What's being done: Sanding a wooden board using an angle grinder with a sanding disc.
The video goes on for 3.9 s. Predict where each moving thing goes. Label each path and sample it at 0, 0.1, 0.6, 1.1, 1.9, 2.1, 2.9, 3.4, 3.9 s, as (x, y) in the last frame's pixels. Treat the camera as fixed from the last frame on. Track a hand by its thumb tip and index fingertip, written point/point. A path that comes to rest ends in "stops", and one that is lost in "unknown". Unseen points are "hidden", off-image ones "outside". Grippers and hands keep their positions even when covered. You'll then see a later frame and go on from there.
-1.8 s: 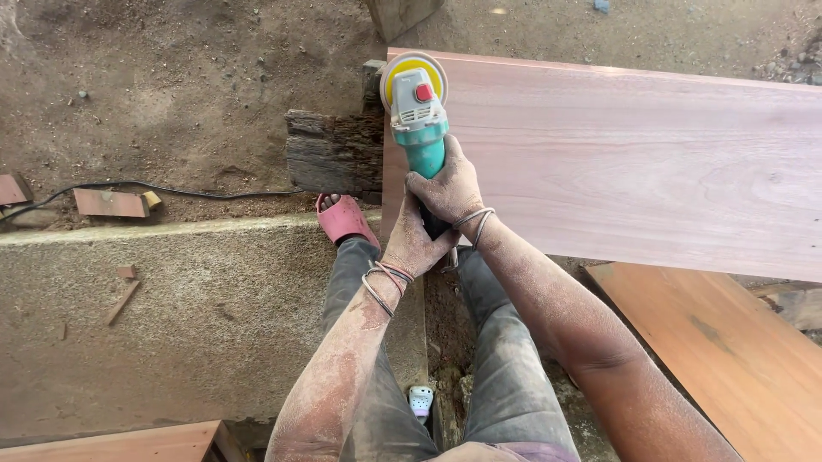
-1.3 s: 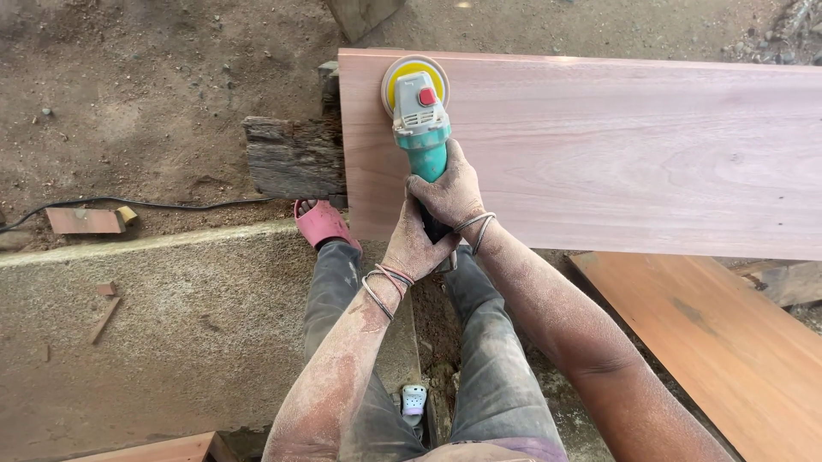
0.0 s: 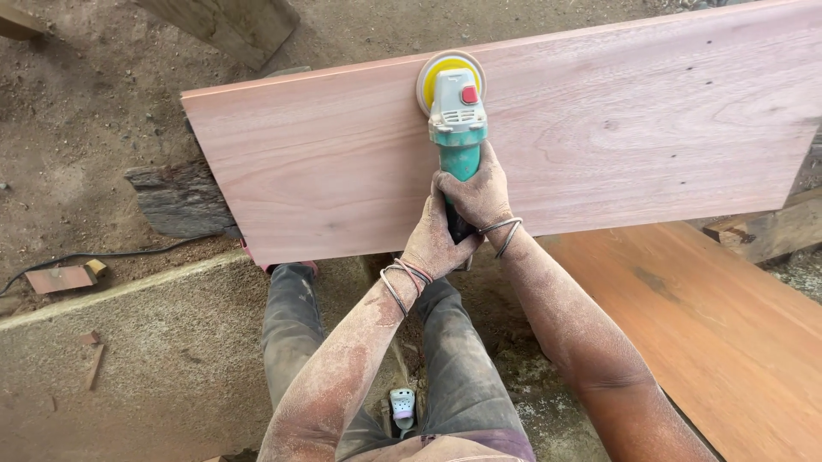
teal angle grinder with yellow sanding disc: (459, 133) (479, 131) (564, 129) (377, 155) (272, 177) (295, 176) (405, 158) (477, 154) (558, 149)
left hand: (484, 238)/(438, 172) (497, 236)/(451, 168) (546, 236)/(513, 162) (417, 254)/(377, 198) (336, 261)/(300, 221) (355, 261)/(317, 219) (445, 255)/(404, 199) (501, 254)/(459, 189) (550, 255)/(518, 181)
right hand: (439, 175)/(463, 146) (457, 171)/(480, 142) (527, 165)/(552, 139) (364, 197)/(388, 161) (270, 220)/(291, 180) (290, 220)/(311, 183) (392, 202)/(415, 172) (460, 192)/(483, 161) (530, 185)/(553, 160)

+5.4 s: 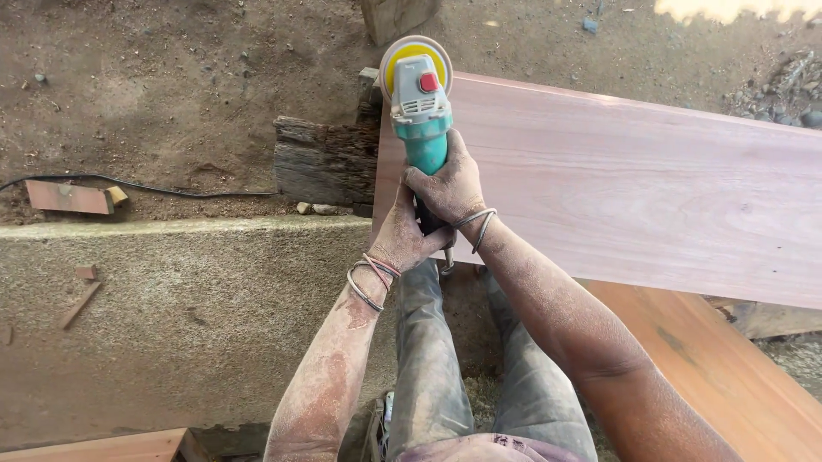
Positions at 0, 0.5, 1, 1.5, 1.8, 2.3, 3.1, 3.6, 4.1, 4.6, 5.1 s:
teal angle grinder with yellow sanding disc: (423, 124) (429, 125) (447, 131) (432, 124) (454, 131) (415, 126) (491, 137) (557, 146) (621, 162) (679, 177) (512, 141)
left hand: (456, 233)/(422, 178) (459, 231)/(428, 176) (472, 238)/(441, 178) (461, 231)/(429, 177) (476, 238)/(448, 180) (453, 234)/(420, 180) (510, 241)/(485, 186) (562, 249)/(540, 193) (614, 263)/(592, 204) (648, 275)/(629, 205) (528, 251)/(501, 194)
right hand: (409, 170)/(433, 136) (414, 168)/(437, 136) (427, 173)/(450, 141) (417, 169)/(438, 137) (433, 175)/(456, 144) (404, 172)/(427, 140) (471, 177)/(496, 148) (531, 183)/(556, 157) (592, 195)/(616, 172) (643, 207)/(664, 187) (495, 185)/(520, 153)

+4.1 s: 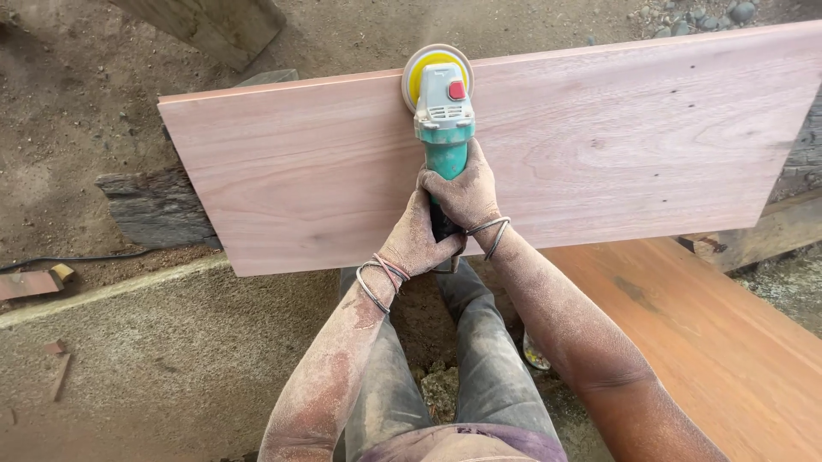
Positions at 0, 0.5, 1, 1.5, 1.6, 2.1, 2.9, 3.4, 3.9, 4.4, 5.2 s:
teal angle grinder with yellow sanding disc: (444, 132) (511, 132) (318, 143) (232, 153) (238, 151) (244, 151) (273, 155) (319, 152) (380, 146) (479, 132) (310, 151)
left hand: (466, 239)/(437, 182) (510, 241)/(479, 172) (371, 247)/(335, 196) (304, 246)/(265, 203) (306, 246)/(268, 201) (313, 247)/(278, 204) (331, 250)/(297, 203) (374, 249)/(338, 201) (426, 245)/(391, 195) (497, 239)/(462, 175) (365, 252)/(329, 200)
right hand: (425, 174)/(448, 143) (481, 173)/(503, 146) (312, 191)/(332, 151) (234, 201)/(248, 159) (240, 199)/(253, 158) (243, 199)/(259, 158) (270, 202)/(289, 162) (314, 199)/(336, 164) (370, 192)/(391, 160) (458, 175)/(477, 145) (304, 197)/(325, 158)

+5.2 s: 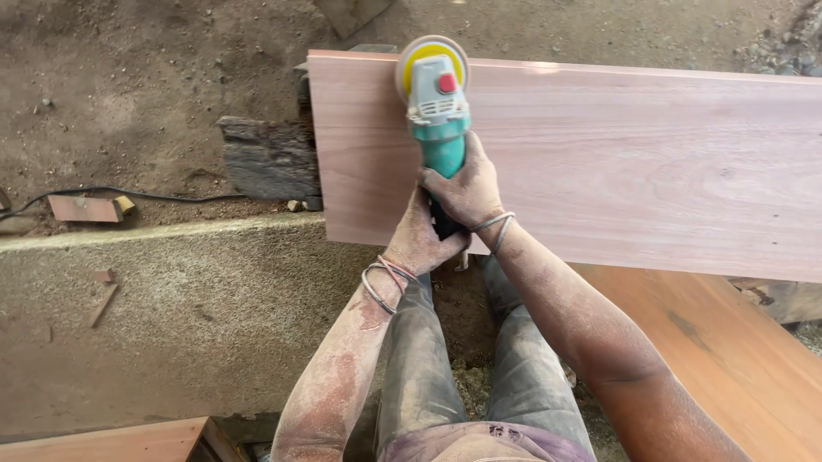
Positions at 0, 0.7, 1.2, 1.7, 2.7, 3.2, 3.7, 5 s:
teal angle grinder with yellow sanding disc: (439, 127) (375, 122) (430, 125) (502, 133) (659, 149) (531, 129) (354, 112) (445, 122)
left hand: (472, 237)/(442, 179) (418, 225)/(386, 172) (461, 232)/(431, 174) (519, 239)/(493, 180) (630, 257)/(610, 176) (532, 244)/(509, 181) (403, 219)/(367, 164) (478, 231)/(443, 170)
right hand: (424, 172)/(450, 137) (364, 167)/(388, 132) (413, 169)/(441, 139) (480, 174)/(505, 144) (622, 181)/(643, 161) (502, 169)/(530, 140) (345, 161)/(368, 127) (428, 165)/(454, 136)

